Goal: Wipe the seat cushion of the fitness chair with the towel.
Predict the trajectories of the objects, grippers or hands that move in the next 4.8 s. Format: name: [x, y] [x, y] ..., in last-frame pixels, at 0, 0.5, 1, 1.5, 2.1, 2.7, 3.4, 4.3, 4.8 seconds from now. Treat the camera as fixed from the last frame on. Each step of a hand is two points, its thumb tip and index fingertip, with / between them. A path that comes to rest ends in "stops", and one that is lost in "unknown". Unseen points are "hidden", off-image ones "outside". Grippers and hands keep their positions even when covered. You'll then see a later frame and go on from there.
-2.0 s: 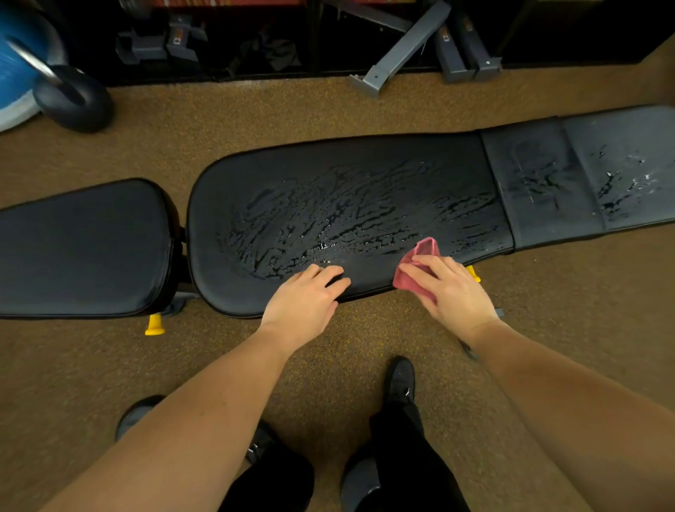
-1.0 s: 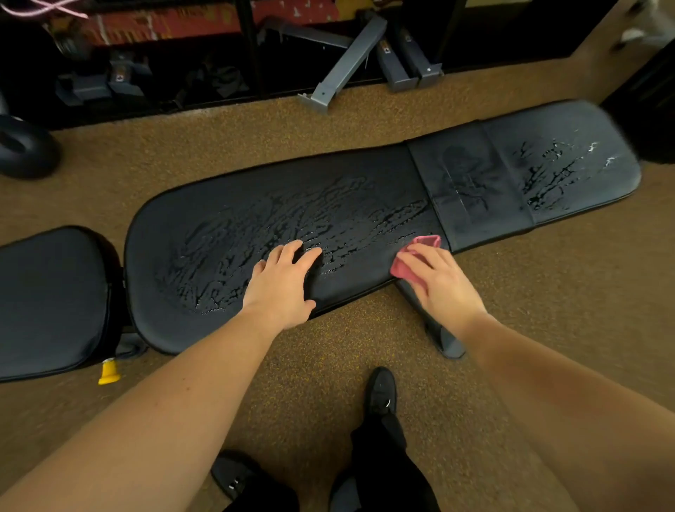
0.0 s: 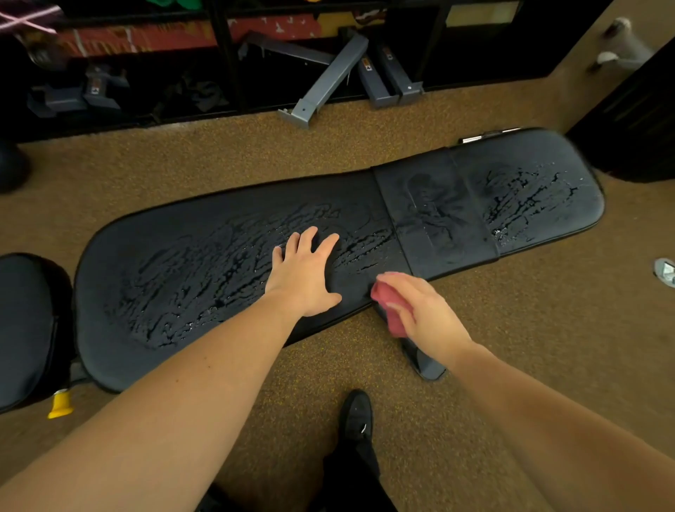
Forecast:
pink towel: [391, 306] [384, 217] [396, 273] [387, 178] [355, 203] [374, 261] [381, 275] [274, 330] [260, 338]
left hand: [341, 297]/[334, 230] [350, 296]/[337, 210] [351, 294]/[339, 210] [328, 213]/[315, 178] [316, 211]/[307, 178] [340, 299]/[321, 218] [277, 319]/[245, 252] [177, 368]/[98, 318] [140, 364]/[90, 322]
right hand: [390, 302]/[380, 275] [391, 232]/[377, 211] [403, 289]/[378, 272] [388, 164]/[380, 143] [363, 211]/[342, 197] [383, 269]/[357, 252] [395, 276]/[383, 237] [281, 350]/[268, 316] [265, 347]/[252, 310]

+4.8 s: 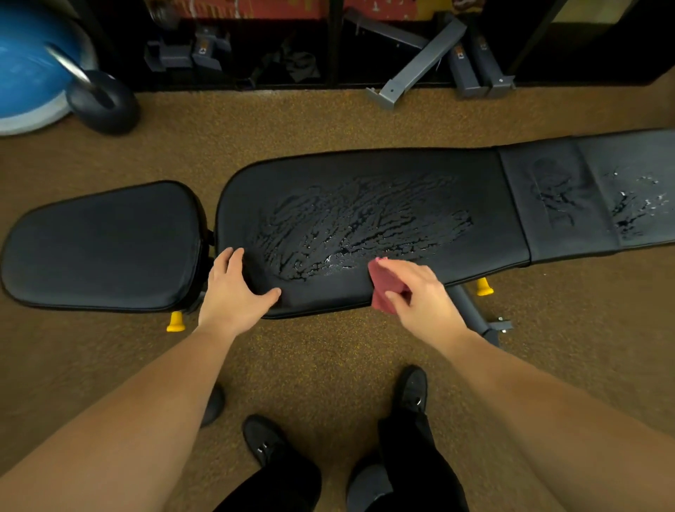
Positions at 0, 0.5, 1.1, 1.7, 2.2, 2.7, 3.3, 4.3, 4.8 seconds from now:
pink towel: [386, 285] [298, 294] [274, 270] [472, 169] [476, 155] [445, 169] [459, 144] [480, 249] [513, 179]
left hand: [277, 290]/[237, 247] [234, 288]/[232, 260] [250, 248]/[258, 242] [434, 147]/[434, 147] [380, 162]/[386, 146] [363, 170]/[383, 143] [400, 170]/[416, 145] [402, 176]/[414, 152] [401, 176]/[416, 154]
right hand: [390, 294]/[383, 258] [305, 307]/[287, 281] [282, 262]/[287, 247] [472, 158]/[481, 136] [460, 166]/[454, 149] [448, 177]/[424, 171] [462, 151]/[451, 138] [488, 259]/[459, 243] [523, 152]/[517, 148]

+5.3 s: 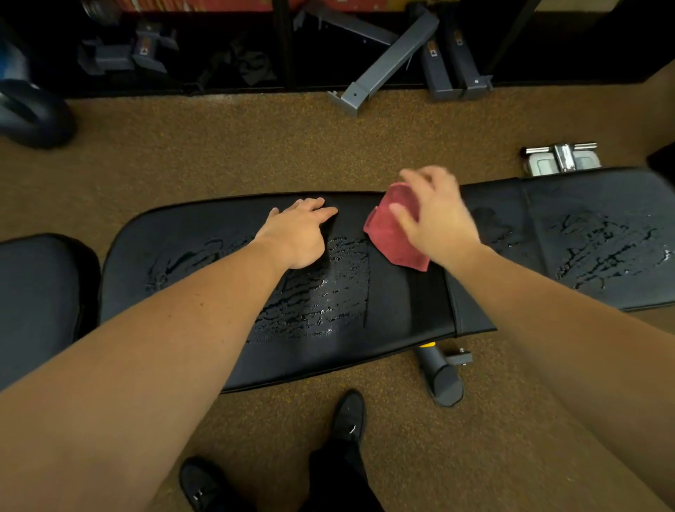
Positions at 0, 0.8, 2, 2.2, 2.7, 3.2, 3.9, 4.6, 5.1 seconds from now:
pink towel: [395, 227] [382, 323] [402, 351] [403, 331] [368, 206] [293, 207] [255, 163] [219, 221] [149, 209]
left hand: [306, 234]/[333, 202] [302, 236]/[322, 204] [296, 243]/[322, 212] [300, 237]/[318, 207] [212, 226]/[211, 200] [209, 233]/[205, 200] [150, 241]/[149, 210] [124, 255]/[135, 217] [111, 273]/[109, 228]
right hand: [394, 209]/[407, 168] [387, 354]/[362, 323] [416, 361]/[388, 337] [404, 327]/[389, 305] [364, 222]/[358, 198] [292, 225]/[279, 200] [249, 158]/[253, 145] [229, 246]/[214, 234] [148, 208]/[143, 194]

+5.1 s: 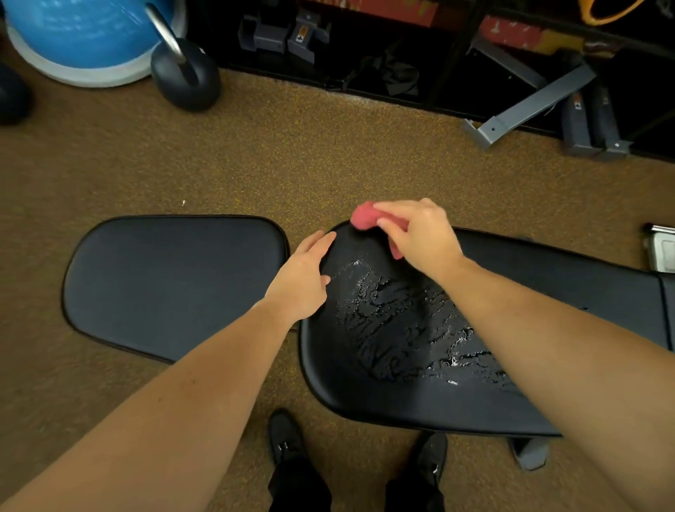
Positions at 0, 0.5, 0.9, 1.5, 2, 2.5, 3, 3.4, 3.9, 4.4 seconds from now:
pink towel: [380, 223] [392, 222] [337, 254] [305, 343] [393, 268] [452, 239] [410, 229] [337, 254] [315, 377] [534, 467]
left hand: [323, 275]/[331, 229] [299, 271]/[309, 242] [285, 264]/[290, 238] [280, 273]/[289, 248] [293, 276]/[305, 251] [312, 293]/[329, 257] [315, 279]/[322, 243] [288, 259]/[297, 233] [327, 303]/[336, 278] [367, 311]/[364, 277]
right hand: [382, 222]/[377, 205] [386, 241]/[384, 221] [342, 278]/[322, 256] [321, 360]/[281, 351] [409, 265]/[408, 251] [430, 255]/[443, 238] [404, 251]/[405, 221] [338, 289]/[327, 262] [335, 413]/[308, 389] [530, 424]/[521, 419]

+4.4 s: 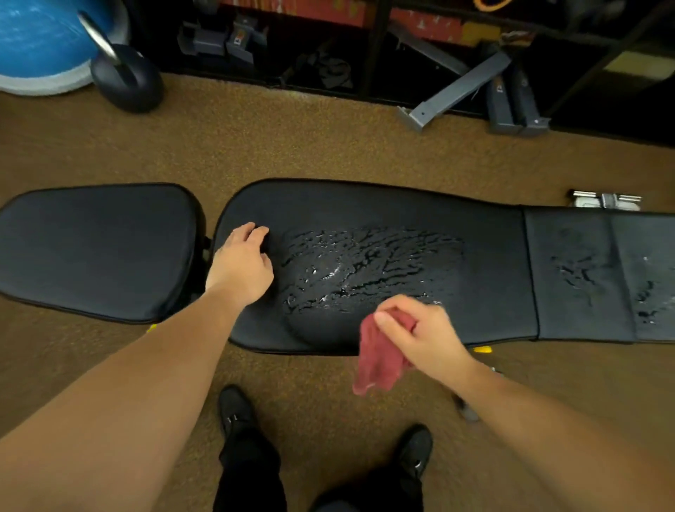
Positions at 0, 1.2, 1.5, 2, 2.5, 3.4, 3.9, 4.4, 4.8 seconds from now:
pink towel: [381, 350] [463, 246] [461, 262] [454, 297] [491, 297] [534, 207] [547, 186] [504, 261] [486, 232]
left hand: [263, 252]/[262, 225] [399, 220]/[411, 200] [393, 224]/[410, 201] [410, 234]/[410, 208] [434, 227]/[434, 213] [539, 185]/[536, 172] [574, 135]/[577, 129] [495, 222]/[479, 212] [412, 222]/[414, 202]
right hand: [377, 315]/[374, 316] [469, 258]/[459, 230] [471, 274]/[458, 249] [466, 311]/[451, 288] [509, 272]/[494, 266] [559, 200]/[558, 199] [569, 198]/[581, 190] [534, 263]/[532, 244] [479, 260]/[476, 222]

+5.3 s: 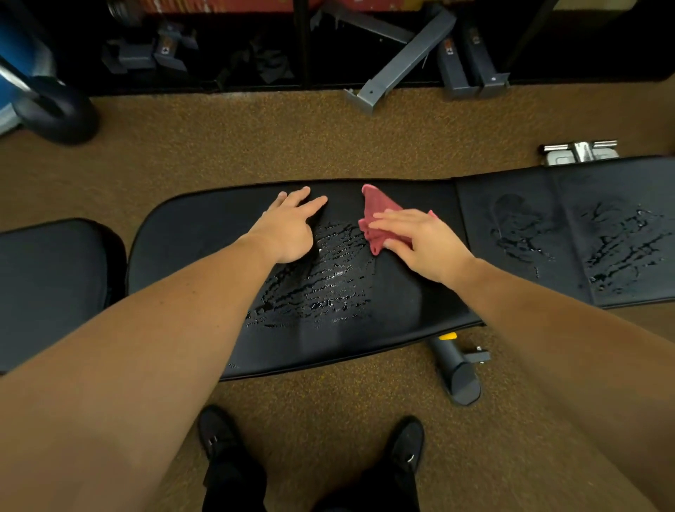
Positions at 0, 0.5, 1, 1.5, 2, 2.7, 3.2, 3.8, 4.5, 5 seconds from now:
pink towel: [383, 220] [382, 282] [418, 239] [400, 236] [377, 257] [400, 245] [400, 214] [376, 319] [373, 191] [365, 189]
left hand: [299, 225]/[323, 194] [303, 227]/[322, 199] [300, 226]/[321, 199] [298, 228]/[320, 198] [295, 233]/[319, 198] [294, 233]/[319, 198] [295, 235]/[320, 200] [301, 229]/[318, 201] [289, 205]/[286, 177] [295, 207]/[289, 180]
right hand: [386, 242]/[373, 225] [385, 306]/[368, 290] [399, 244]/[404, 202] [393, 253]/[384, 224] [364, 276]/[347, 248] [407, 242]/[398, 219] [399, 235]/[388, 204] [376, 338]/[349, 316] [374, 195]/[358, 175] [360, 197]/[351, 173]

